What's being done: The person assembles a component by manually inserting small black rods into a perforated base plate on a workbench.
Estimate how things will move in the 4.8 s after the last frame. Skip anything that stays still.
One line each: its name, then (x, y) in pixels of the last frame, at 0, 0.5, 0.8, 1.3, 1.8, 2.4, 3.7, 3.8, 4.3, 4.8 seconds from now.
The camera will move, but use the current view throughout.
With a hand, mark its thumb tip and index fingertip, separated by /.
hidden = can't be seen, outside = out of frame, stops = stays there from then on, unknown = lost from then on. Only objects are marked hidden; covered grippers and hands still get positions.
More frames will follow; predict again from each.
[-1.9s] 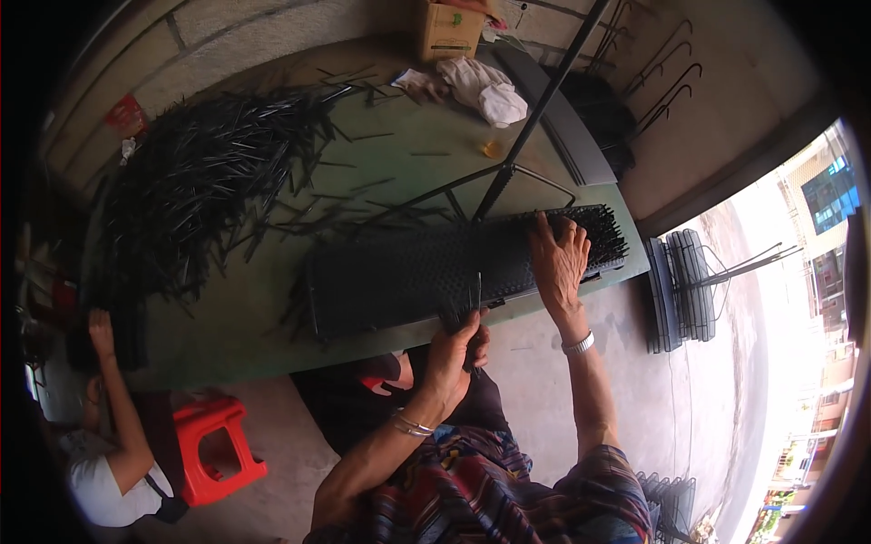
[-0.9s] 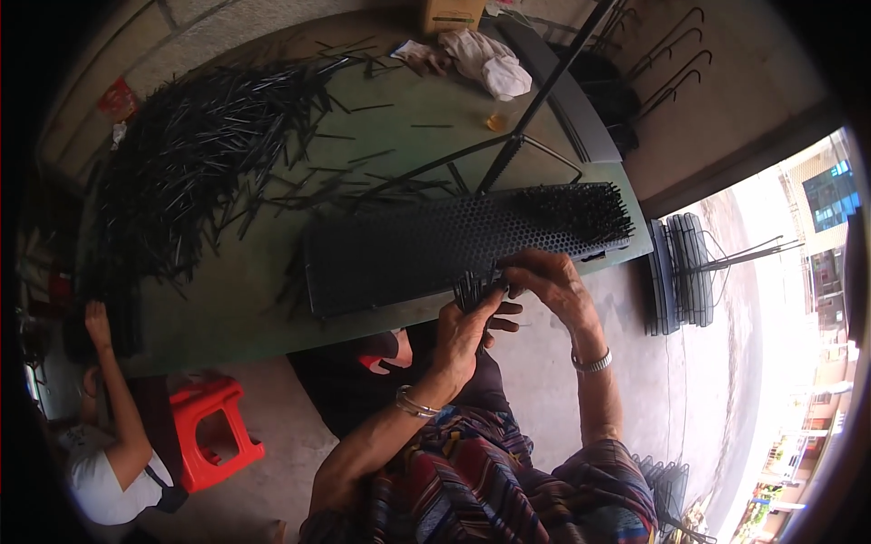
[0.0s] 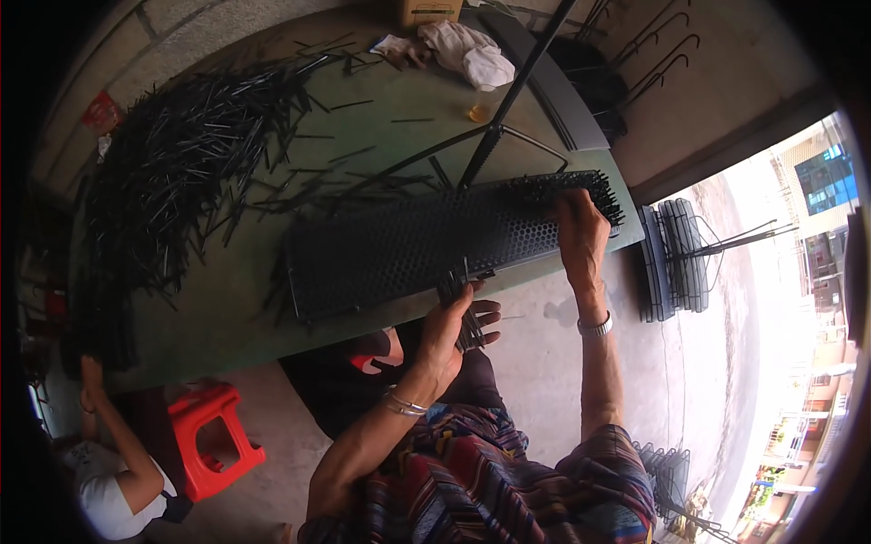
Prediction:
bundle of black rods: (459, 299) (455, 295) (461, 292) (470, 296) (457, 291) (460, 296) (449, 290) (452, 290) (454, 292) (443, 286)
left hand: (469, 286)/(481, 290) (470, 285)/(480, 290) (483, 286)/(492, 289) (490, 291)/(502, 298) (468, 279)/(484, 282) (469, 285)/(482, 285) (465, 282)/(477, 285) (471, 281)/(481, 283) (478, 285)/(487, 286) (461, 279)/(473, 281)
right hand: (563, 200)/(563, 196) (543, 200)/(545, 189) (513, 231)/(516, 211) (498, 272)/(493, 272) (540, 195)/(540, 187) (525, 176)/(527, 169) (490, 222)/(490, 211) (481, 254)/(477, 247) (492, 263)/(487, 264) (543, 201)/(539, 199)

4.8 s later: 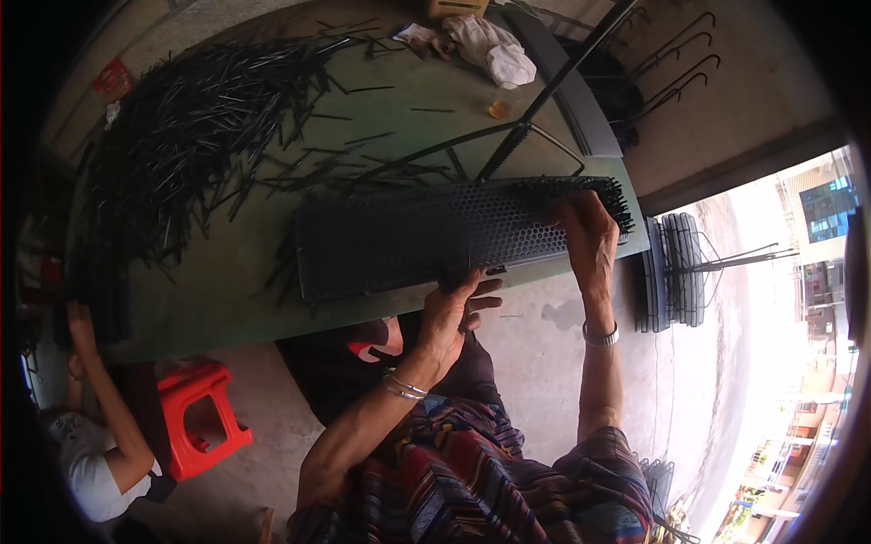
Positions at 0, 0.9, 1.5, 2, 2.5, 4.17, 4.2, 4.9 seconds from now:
bundle of black rods: (456, 277) (462, 280) (474, 286) stops
left hand: (476, 271)/(486, 275) (474, 275)/(487, 277) (497, 283)/(506, 286) (503, 291)/(510, 290) (479, 274)/(495, 277) (487, 285)/(495, 290) (490, 286)/(497, 291) (496, 291)/(500, 292)
right hand: (564, 203)/(560, 201) (543, 190)/(543, 180) (508, 247)/(505, 234) (516, 263)/(510, 261) (578, 204)/(580, 200) (555, 205)/(556, 195) (555, 206)/(555, 193) (560, 252)/(552, 251)

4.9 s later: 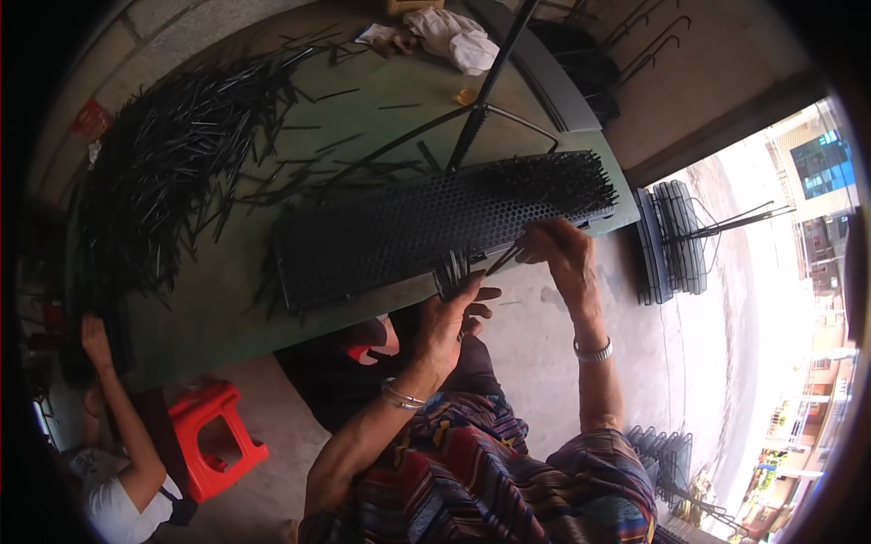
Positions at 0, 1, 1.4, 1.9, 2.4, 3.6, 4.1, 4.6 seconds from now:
left hand: (477, 279)/(483, 279) (463, 272)/(476, 276) (472, 275)/(483, 278) (480, 277)/(491, 281) (458, 273)/(471, 275) (468, 271)/(487, 277) (474, 273)/(491, 284) (460, 260)/(476, 277)
right hand: (537, 231)/(530, 232) (549, 193)/(547, 185) (516, 220)/(520, 191) (495, 267)/(494, 265) (559, 192)/(559, 187) (498, 237)/(493, 222) (489, 254)/(481, 256) (529, 172)/(528, 165)

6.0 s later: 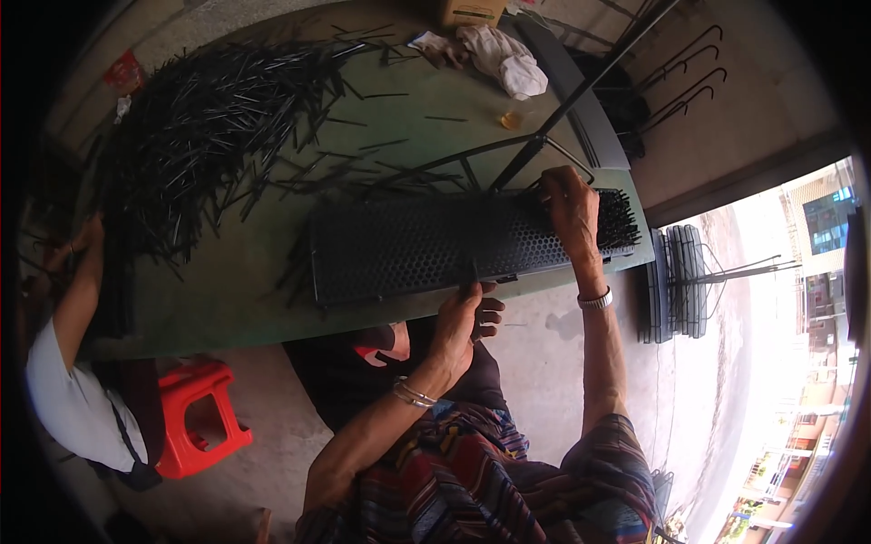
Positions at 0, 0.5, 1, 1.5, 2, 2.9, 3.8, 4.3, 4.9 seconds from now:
bundle of black rods: (468, 279) (471, 281) (471, 280) (474, 283) (477, 284) (483, 288) (474, 287) (472, 288) (481, 288)
left hand: (475, 281)/(493, 290) (478, 283)/(494, 292) (476, 281)/(494, 292) (480, 280)/(493, 289) (484, 281)/(496, 287) (499, 282)/(504, 283) (482, 285)/(495, 289) (482, 287)/(495, 289) (490, 288)/(505, 290)
right hand: (551, 178)/(549, 178) (550, 175)/(547, 173) (542, 184)/(536, 179) (533, 183)/(533, 181) (528, 199)/(529, 188) (524, 262)/(515, 261) (563, 197)/(561, 189) (563, 196)/(559, 189) (540, 201)/(540, 190)

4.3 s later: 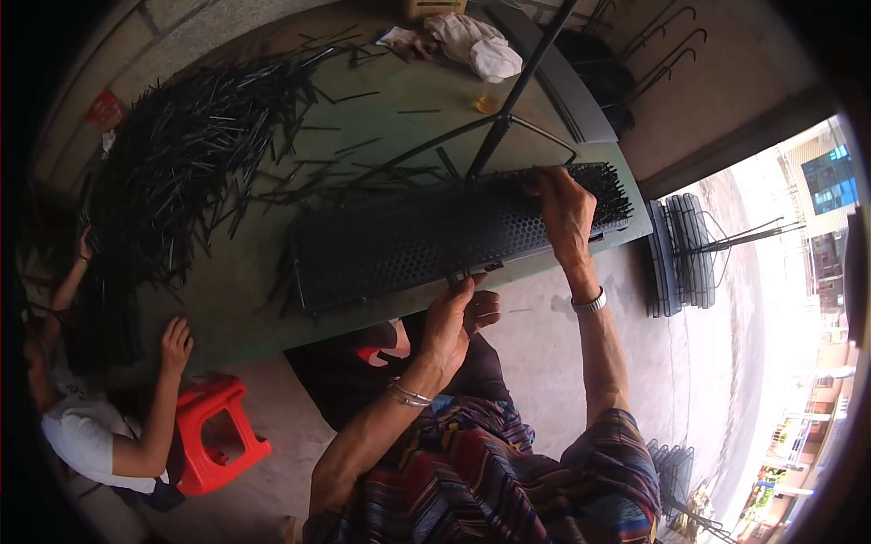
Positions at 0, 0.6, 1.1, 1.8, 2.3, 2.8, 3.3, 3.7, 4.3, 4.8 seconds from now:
bundle of black rods: (460, 279) (469, 278) (478, 279) (460, 282) (466, 279) (479, 278) (498, 295) (478, 288) (486, 293) (498, 295)
left hand: (469, 277)/(484, 278) (477, 277)/(494, 277) (487, 281)/(503, 282) (466, 273)/(479, 279) (472, 278)/(490, 284) (482, 284)/(501, 288) (502, 300)/(516, 307) (485, 284)/(502, 288) (494, 292)/(514, 299) (508, 297)/(527, 300)
right hand: (544, 175)/(539, 168) (521, 183)/(520, 172) (497, 258)/(493, 246) (559, 187)/(557, 181) (554, 188)/(553, 182) (538, 189)/(539, 181) (512, 279)/(510, 278) (570, 220)/(572, 215) (558, 207)/(560, 203) (540, 201)/(539, 193)

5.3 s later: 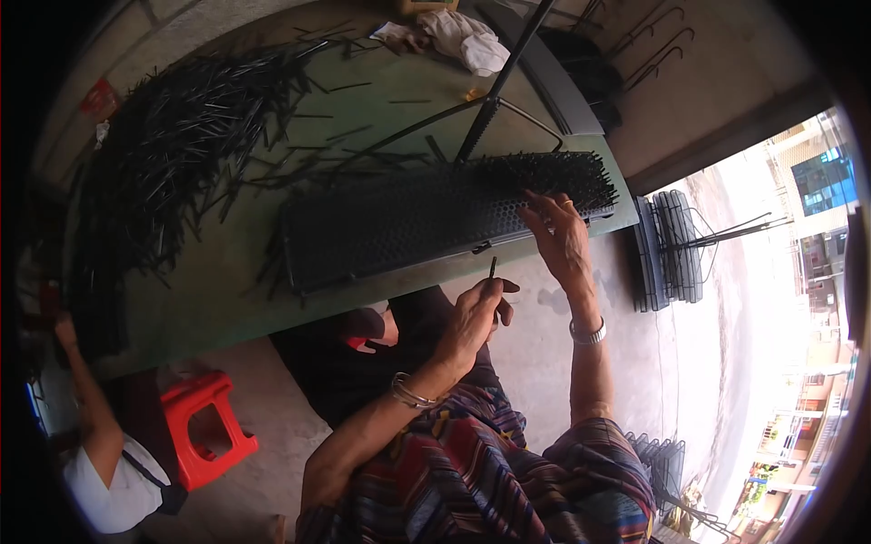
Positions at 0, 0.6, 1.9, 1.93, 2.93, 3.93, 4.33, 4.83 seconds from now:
handful of loose black rods: hidden hidden hidden hidden (234, 100) (261, 94) (255, 116) (230, 137)
left hand: (500, 279)/(516, 291) (507, 295)/(519, 299) (256, 232)/(289, 223) (251, 235)/(280, 228) (217, 278)/(225, 286) (218, 273)/(225, 279) (213, 176)/(231, 187) (244, 148)/(253, 160)
right hand: (528, 212)/(528, 195) (557, 190)/(558, 184) (295, 141)/(301, 139) (288, 141)/(297, 138) (211, 112)/(196, 78) (252, 91)/(285, 73) (244, 98)/(267, 84) (238, 129)/(246, 120)

